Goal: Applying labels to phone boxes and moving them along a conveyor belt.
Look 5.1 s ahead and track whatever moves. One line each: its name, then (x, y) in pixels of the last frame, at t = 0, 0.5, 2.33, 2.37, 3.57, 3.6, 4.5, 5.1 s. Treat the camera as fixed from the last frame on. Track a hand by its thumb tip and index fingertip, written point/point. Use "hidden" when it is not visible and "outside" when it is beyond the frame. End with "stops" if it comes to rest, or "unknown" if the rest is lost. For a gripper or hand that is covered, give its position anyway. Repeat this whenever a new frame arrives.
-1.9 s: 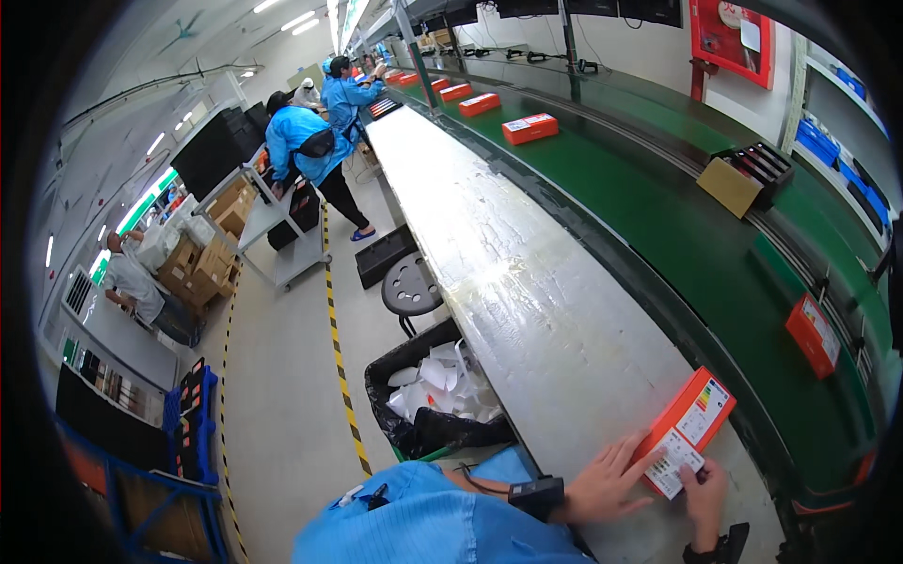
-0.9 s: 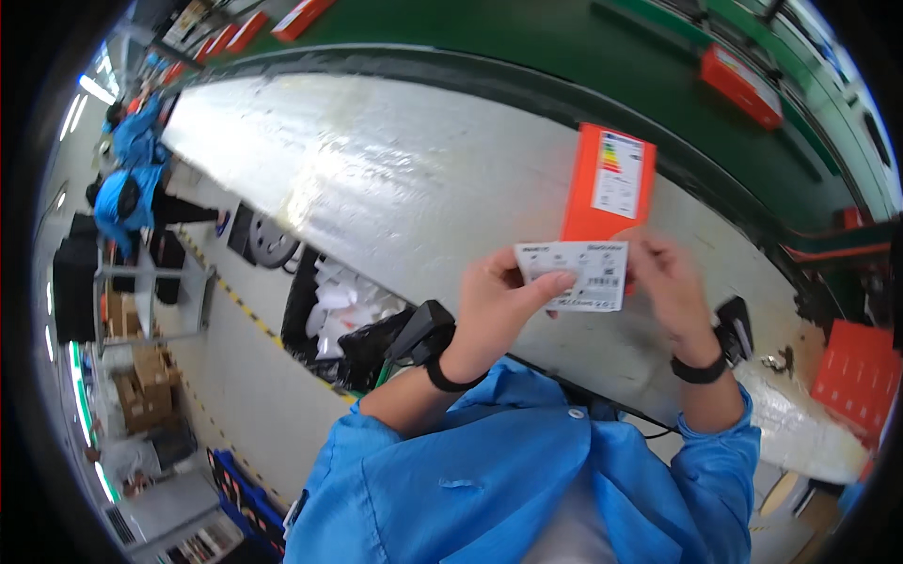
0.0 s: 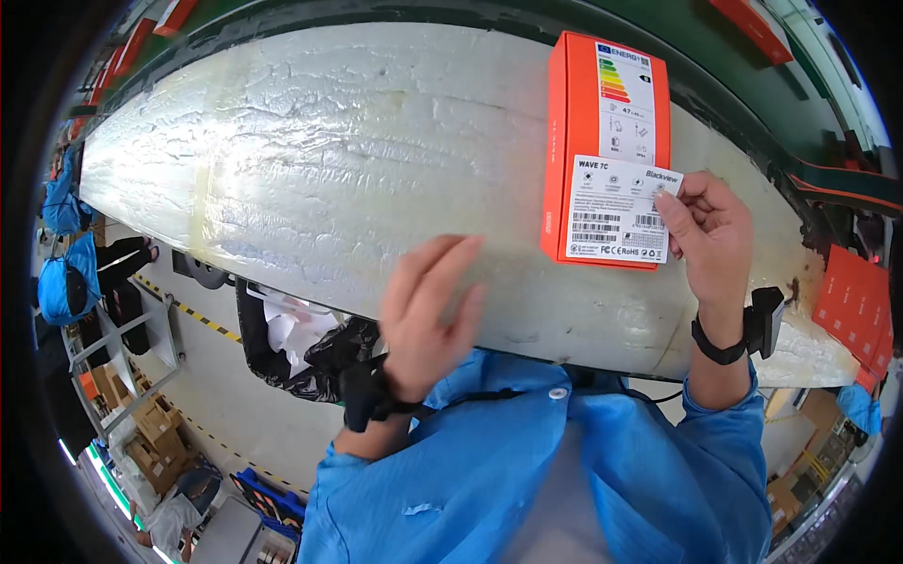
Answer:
orange phone box: (607, 148) (607, 148) (599, 135) (599, 135) (598, 138) (597, 136) (598, 129) (665, 121)
white barcode label: (621, 211) (619, 212) (622, 213) (622, 213) (620, 211) (619, 210) (617, 206) (690, 166)
left hand: (465, 283)/(469, 240) (531, 276)/(539, 227) (574, 279)/(545, 181) (578, 275)/(547, 176) (571, 278)/(544, 183) (571, 278)/(546, 184) (564, 281)/(584, 219) (551, 261)/(581, 208)
right hand: (657, 198)/(656, 195) (658, 208)/(663, 204) (660, 209)/(667, 207) (661, 209)/(666, 207) (659, 207)/(666, 204) (659, 207)/(666, 204) (658, 215)/(665, 210) (568, 319)/(596, 204)

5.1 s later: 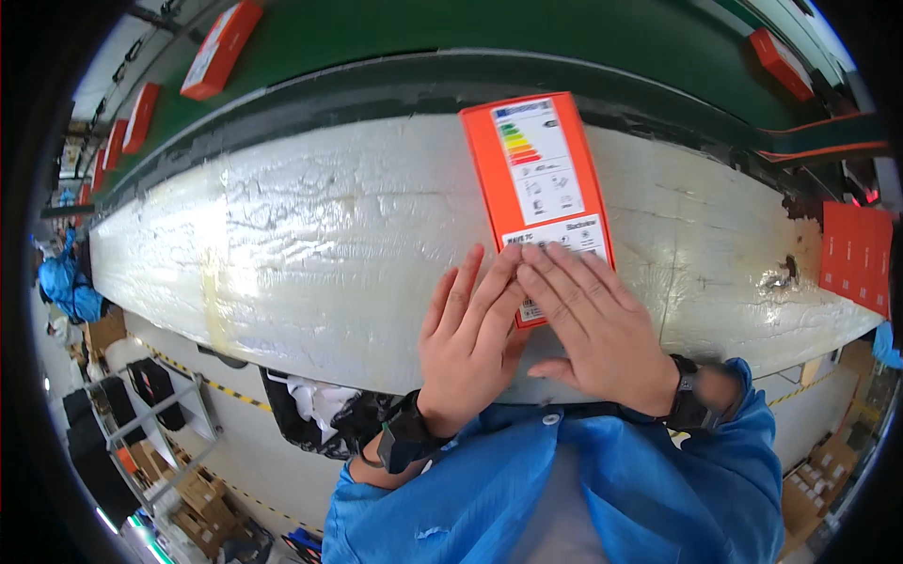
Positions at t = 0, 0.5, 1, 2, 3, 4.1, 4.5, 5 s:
orange phone box: (539, 204) (544, 14) (750, 44) stops
orange phone box: (222, 48) (222, 48) (222, 48) (473, 158) (534, 238) stops
white barcode label: (556, 254) (674, 5) outside stops
white barcode label: (199, 66) (199, 66) (199, 66) (415, 213) (535, 419) (613, 296) (565, 297) (558, 296)
left hand: (512, 321)/(521, 274) (622, 54)/(589, 14) (549, 6)/outside (496, 247)/(429, 206) (490, 345)/(479, 326) (324, 419)/(320, 416) (380, 383)/(371, 363) (501, 357)/(497, 314)
right hand: (531, 373)/(530, 270) (689, 192)/(685, 169) (664, 208)/(663, 197) (643, 230)/(638, 219) (579, 314)/(580, 290) (664, 262)/(667, 250) (614, 260)/(617, 257) (605, 265)/(613, 259)

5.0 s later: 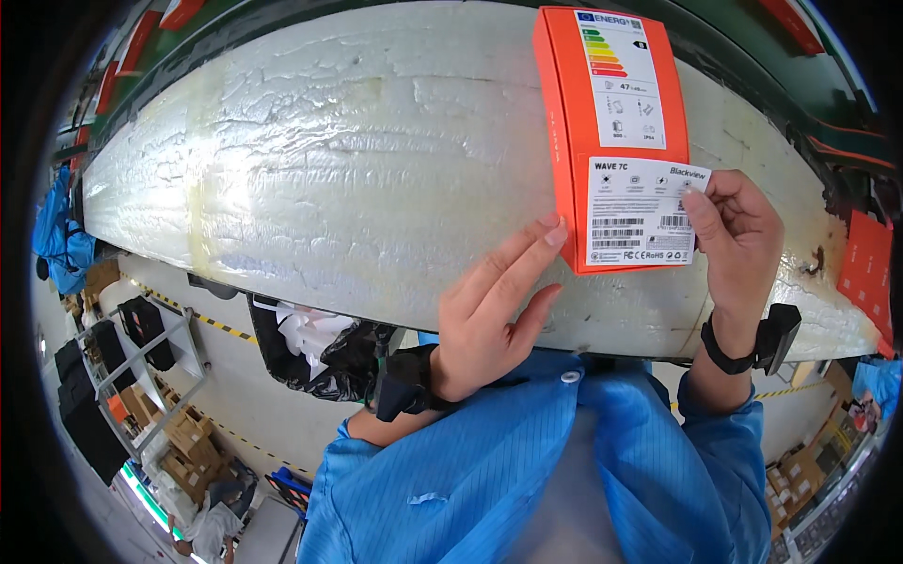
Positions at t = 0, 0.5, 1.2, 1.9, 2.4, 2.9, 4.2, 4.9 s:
orange phone box: (614, 138) (614, 140) (614, 137) (606, 136) (708, 138) outside hidden hidden
orange phone box: (183, 11) (183, 11) (183, 11) (183, 11) (183, 11) (183, 11) outside (595, 171)
white barcode label: (643, 213) (641, 211) (639, 207) (649, 199) (694, 185) hidden hidden hidden
white barcode label: (138, 34) (138, 34) (138, 34) (138, 34) (138, 34) (138, 34) (372, 59) (559, 269)
left hand: (542, 287)/(555, 229) (548, 290)/(560, 235) (569, 299)/(598, 246) (548, 291)/(580, 246) (535, 210)/(556, 169) outside (426, 86)/(365, 7) (563, 307)/(559, 260)
right hand: (683, 193)/(687, 191) (680, 196)/(685, 191) (679, 194)/(684, 194) (679, 192)/(716, 157) (711, 181)/(719, 140) (740, 180)/(749, 166) (732, 164)/(735, 158) (655, 288)/(652, 271)

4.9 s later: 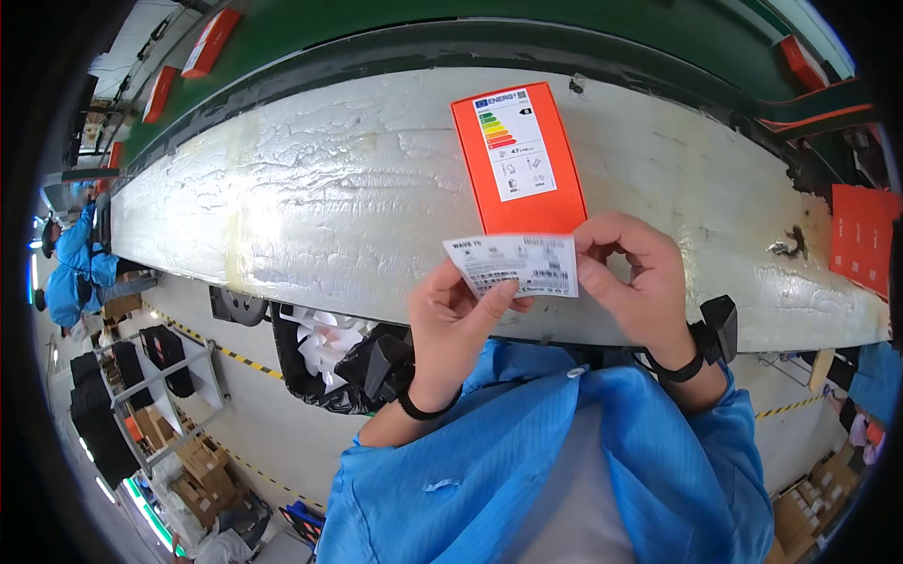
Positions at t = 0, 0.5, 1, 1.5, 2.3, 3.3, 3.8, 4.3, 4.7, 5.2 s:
orange phone box: (519, 166) (519, 166) (519, 166) (519, 166) (498, 189) (468, 186) (470, 181) (480, 184) (529, 153) outside
white barcode label: (516, 266) (523, 325) (525, 340) (614, 215) (560, 240) (549, 241) (555, 241) (553, 243) (549, 212) outside
left hand: (507, 286)/(504, 251) (518, 316)/(516, 274) (513, 338)/(521, 303) (389, 321)/(383, 333) (515, 298)/(492, 259) (515, 298)/(505, 261) (513, 299)/(520, 263) (514, 307)/(520, 268) (505, 294)/(519, 260) (615, 9)/outside
right hand: (578, 261)/(574, 248) (566, 305)/(554, 302) (524, 328)/(517, 328) (641, 219)/(643, 214) (593, 222)/(599, 219) (590, 224)/(597, 220) (593, 226)/(602, 222) (587, 228)/(597, 225) (525, 333)/(530, 237) (663, 293)/(687, 249)

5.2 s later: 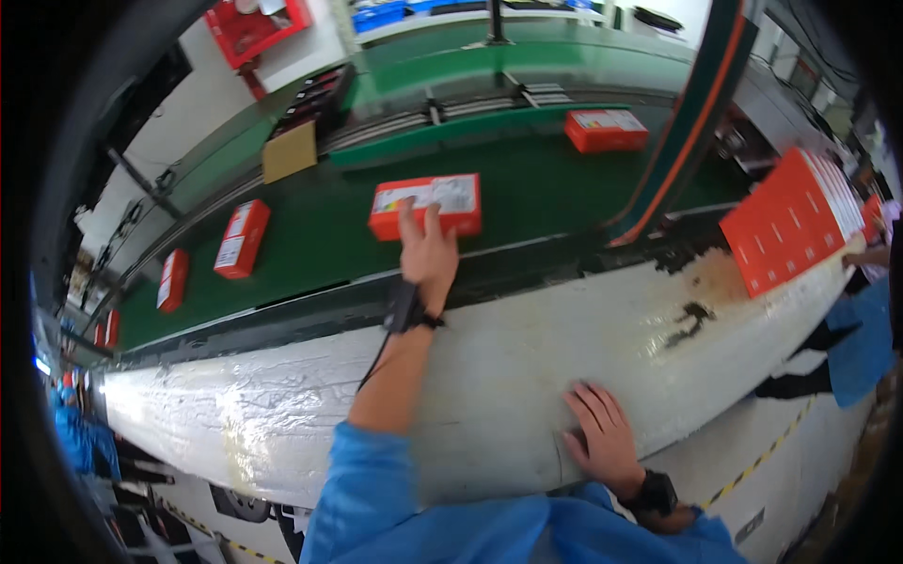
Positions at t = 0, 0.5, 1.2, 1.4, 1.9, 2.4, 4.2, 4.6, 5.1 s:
orange phone box: (426, 207) (607, 131) stops
orange phone box: (241, 238) (241, 238) (281, 242) (334, 305) (441, 391) stops
white barcode label: (451, 195) (478, 135) stops
white barcode label: (230, 252) (230, 252) (268, 254) (320, 332) (485, 459) (452, 491) (469, 453) (470, 427) (475, 425)
left hand: (451, 228)/(436, 206) (425, 207)/(409, 175) (281, 274)/(254, 257) (339, 357)/(303, 323) (470, 491)/(433, 451) (460, 487)/(458, 475) (461, 492)/(446, 468) (434, 484)/(411, 453) (438, 484)/(424, 454)
right hand: (564, 439)/(567, 400) (579, 440)/(573, 417) (591, 434)/(587, 410) (553, 443)/(552, 426) (496, 436)/(503, 427) (486, 464)/(482, 458) (500, 442)/(506, 429) (491, 412)/(498, 406) (492, 410)/(500, 404)

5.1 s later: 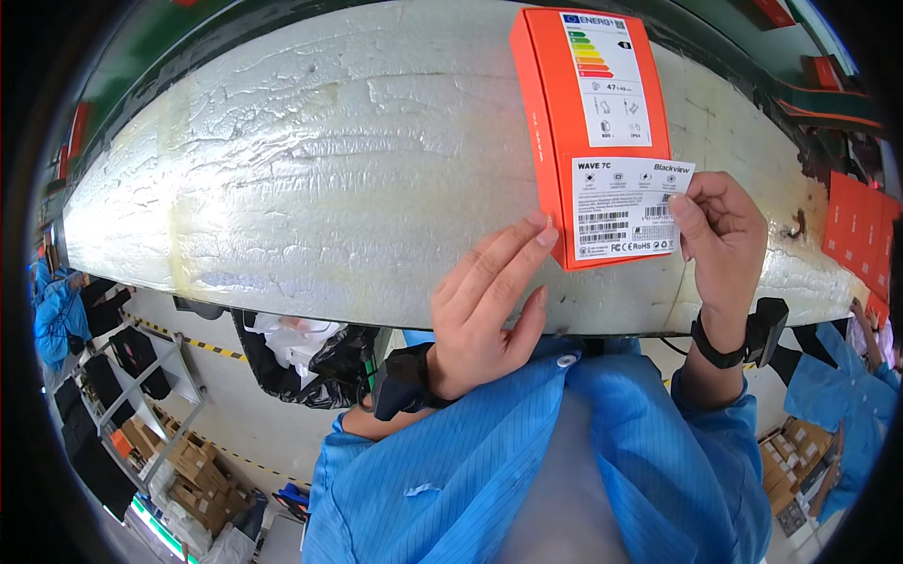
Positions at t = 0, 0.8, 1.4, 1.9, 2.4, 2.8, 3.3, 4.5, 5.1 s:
orange phone box: (593, 138) (592, 137) (591, 137) (607, 84) outside hidden hidden hidden hidden
orange phone box: (157, 5) (157, 5) (157, 5) (157, 5) (157, 5) (157, 5) outside (537, 77) (537, 77)
white barcode label: (628, 209) (623, 210) (615, 205) (655, 138) hidden hidden hidden hidden hidden
white barcode label: hidden hidden hidden hidden hidden hidden outside (562, 273) (532, 289)
left hand: (527, 288)/(545, 232) (534, 288)/(561, 235) (535, 287)/(563, 234) (578, 219)/(591, 173) outside unknown
right hand: (670, 198)/(675, 195) (666, 200)/(674, 200) (655, 205)/(669, 187) (692, 208)/(718, 155) (685, 187)/(709, 152) (686, 190)/(708, 152) (697, 172)/(709, 143) (641, 253)/(633, 235) (598, 251)/(582, 238)

